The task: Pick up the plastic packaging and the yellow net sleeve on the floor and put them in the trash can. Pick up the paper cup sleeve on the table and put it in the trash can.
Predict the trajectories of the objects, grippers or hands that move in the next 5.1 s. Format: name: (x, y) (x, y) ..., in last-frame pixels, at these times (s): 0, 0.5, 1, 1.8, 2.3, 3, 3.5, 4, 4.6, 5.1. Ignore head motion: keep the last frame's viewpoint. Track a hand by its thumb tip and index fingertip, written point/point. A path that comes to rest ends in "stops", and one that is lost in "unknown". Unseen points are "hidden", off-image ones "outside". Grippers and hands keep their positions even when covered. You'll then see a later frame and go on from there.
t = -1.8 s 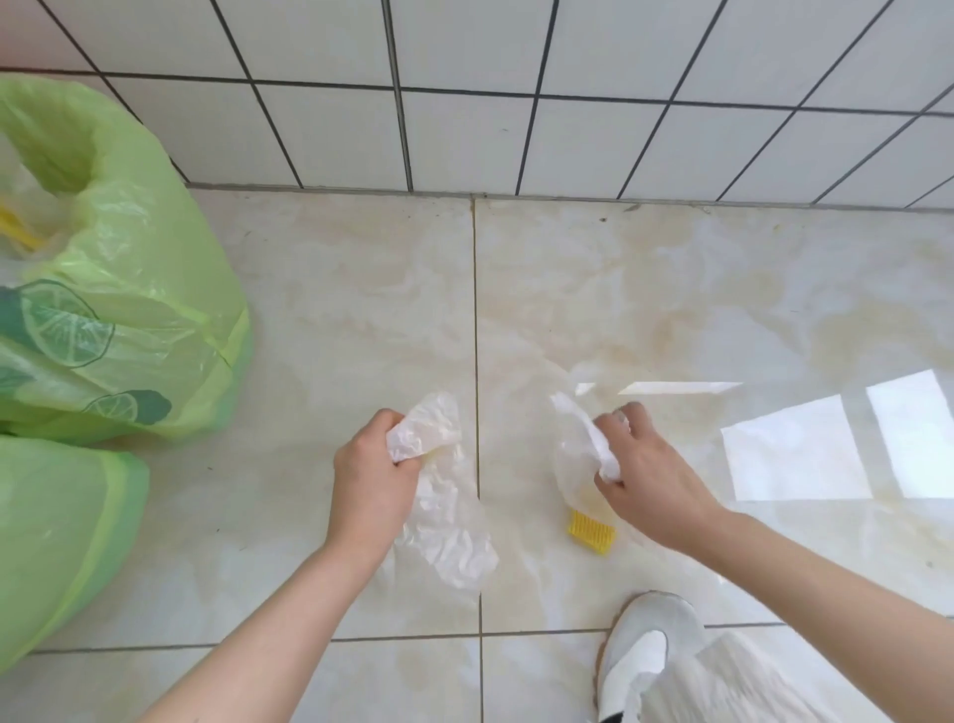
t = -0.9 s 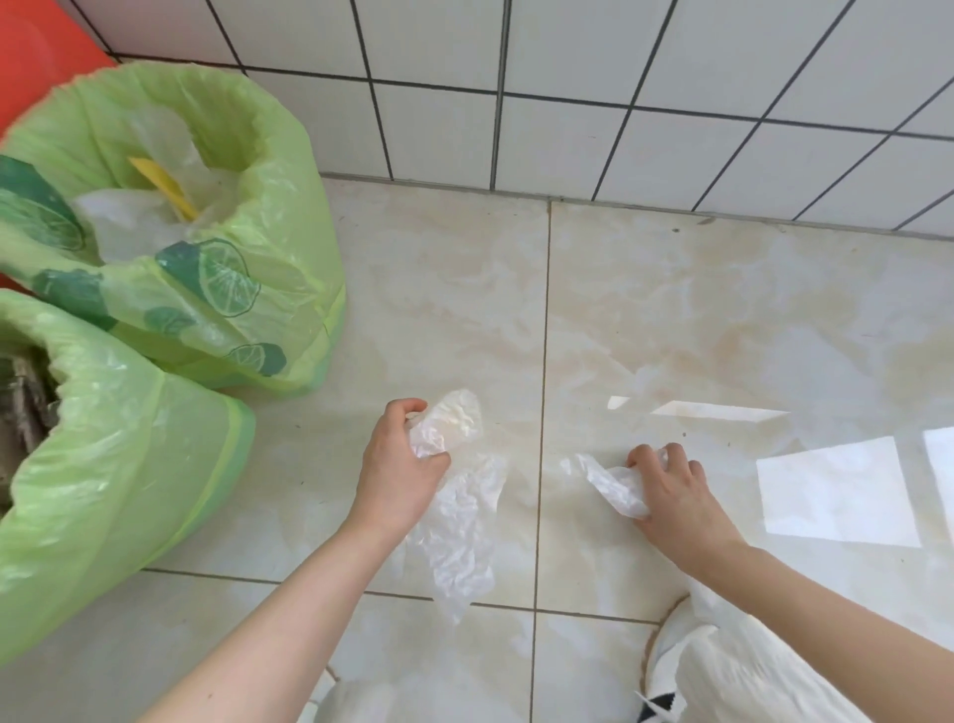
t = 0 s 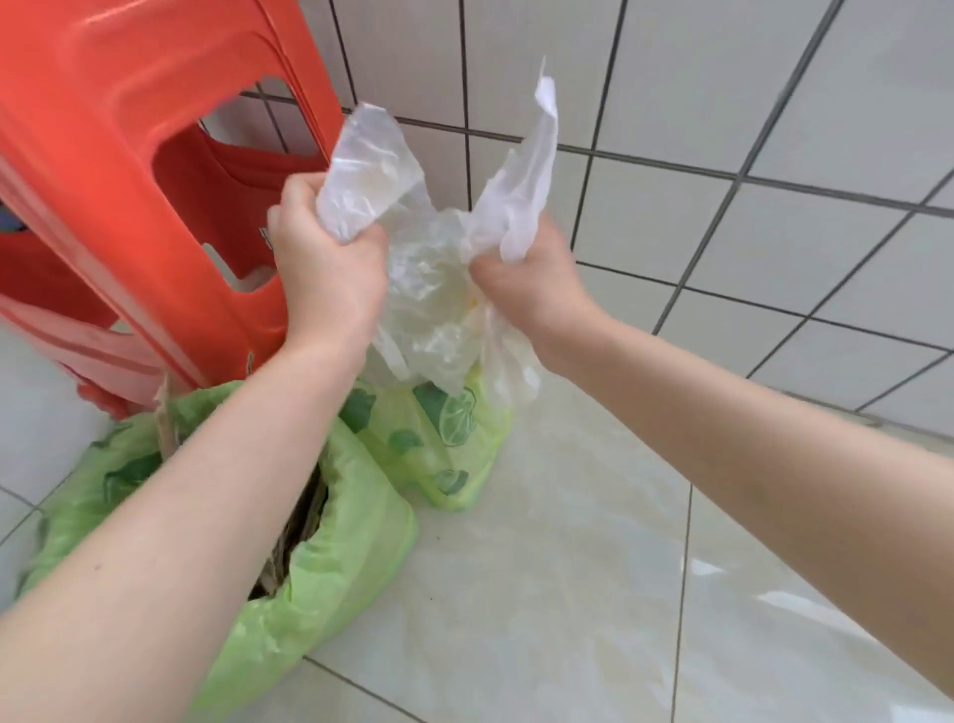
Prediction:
crumpled clear plastic packaging: (400, 253) (384, 341) (396, 343) (417, 388) (407, 356) stops
plastic wrapper with yellow net sleeve: (510, 239) (407, 290) (433, 328) (420, 355) (399, 328) stops
left hand: (362, 231)/(352, 194) (402, 338)/(370, 287) (430, 378)/(415, 308) (413, 406)/(412, 382) (308, 277)/(323, 278) unknown
right hand: (476, 264)/(473, 233) (396, 328)/(415, 301) (436, 336)/(450, 293) (443, 382)/(422, 361) (441, 263)/(425, 253) unknown

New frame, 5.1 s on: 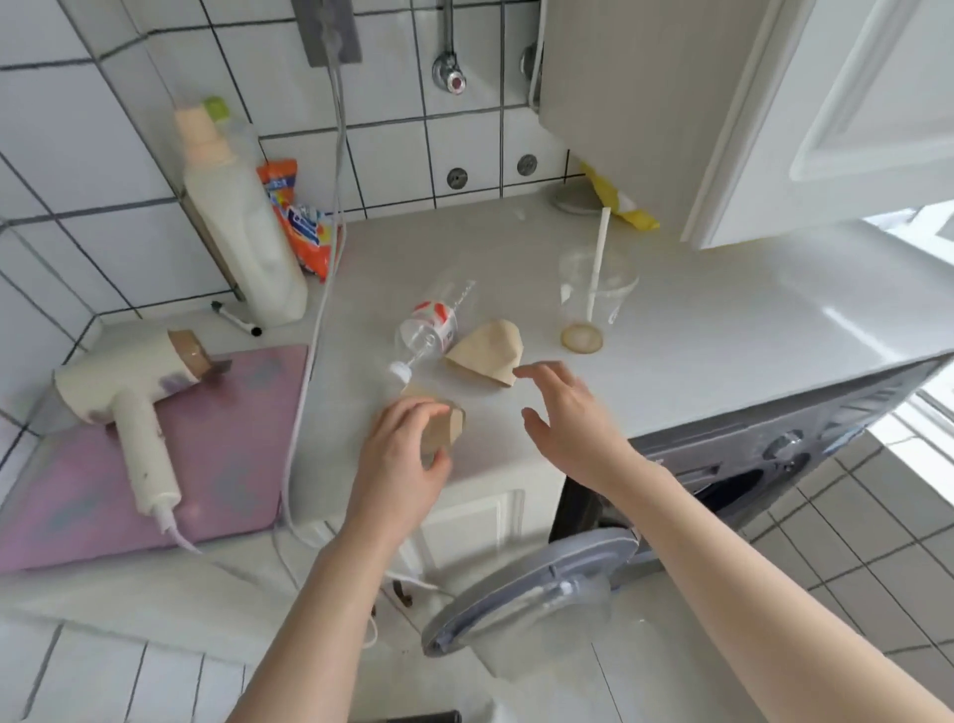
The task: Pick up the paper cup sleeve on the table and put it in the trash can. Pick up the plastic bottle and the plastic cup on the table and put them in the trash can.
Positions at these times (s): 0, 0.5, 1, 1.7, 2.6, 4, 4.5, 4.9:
crushed brown paper cup: (435, 423) (439, 420) (447, 410) (825, 705) outside outside stops
flattened brown paper cup sleeve: (487, 352) (481, 348) (513, 377) outside outside outside stops
left hand: (437, 452)/(441, 411) (436, 450)/(449, 390) (437, 431)/(446, 393) outside/(824, 715) outside outside outside outside
right hand: (533, 410)/(516, 369) (528, 360)/(480, 339) (531, 381)/(522, 369) outside outside outside outside outside

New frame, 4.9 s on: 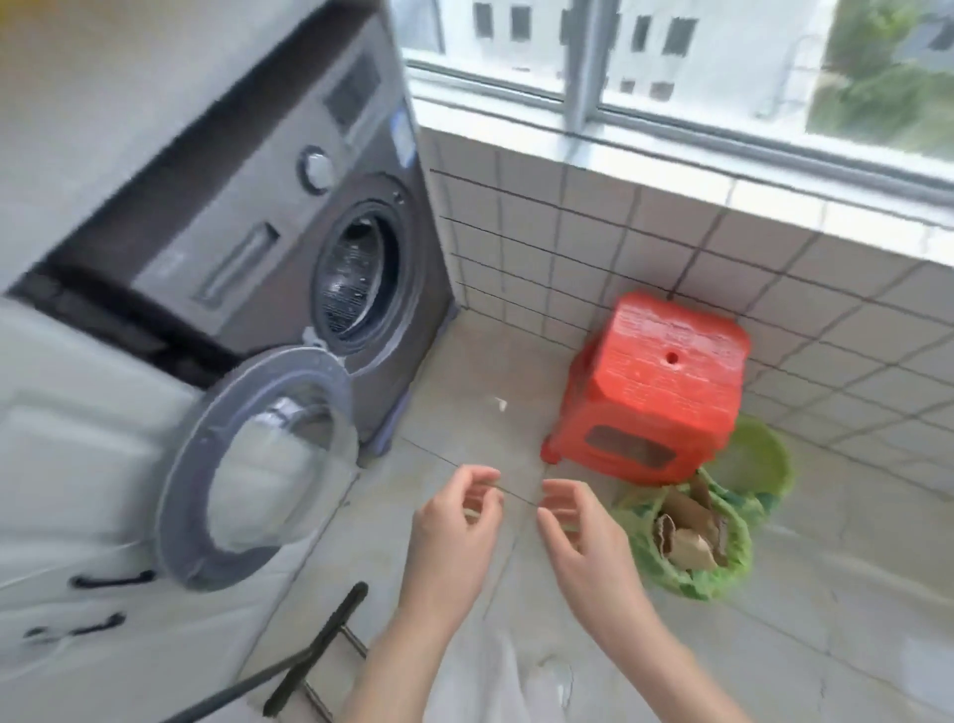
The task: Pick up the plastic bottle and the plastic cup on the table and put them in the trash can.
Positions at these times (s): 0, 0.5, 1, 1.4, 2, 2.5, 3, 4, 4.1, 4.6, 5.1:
clear plastic bottle with red label: outside outside outside outside outside outside (145, 206) (893, 520) (873, 512) (781, 457) (736, 464)
clear plastic cup with straw: outside outside outside outside outside outside (293, 279) outside outside (945, 517) (807, 473)
left hand: (499, 492)/(507, 482) outside outside outside outside outside (78, 281)/(30, 199) (931, 562)/(882, 494) (913, 537)/(861, 481) (817, 441)/(777, 441) (760, 450)/(733, 447)
right hand: (539, 510)/(536, 488) (3, 351)/outside outside outside outside outside (211, 334)/(294, 218) outside outside (929, 500)/outside (799, 468)/(823, 478)

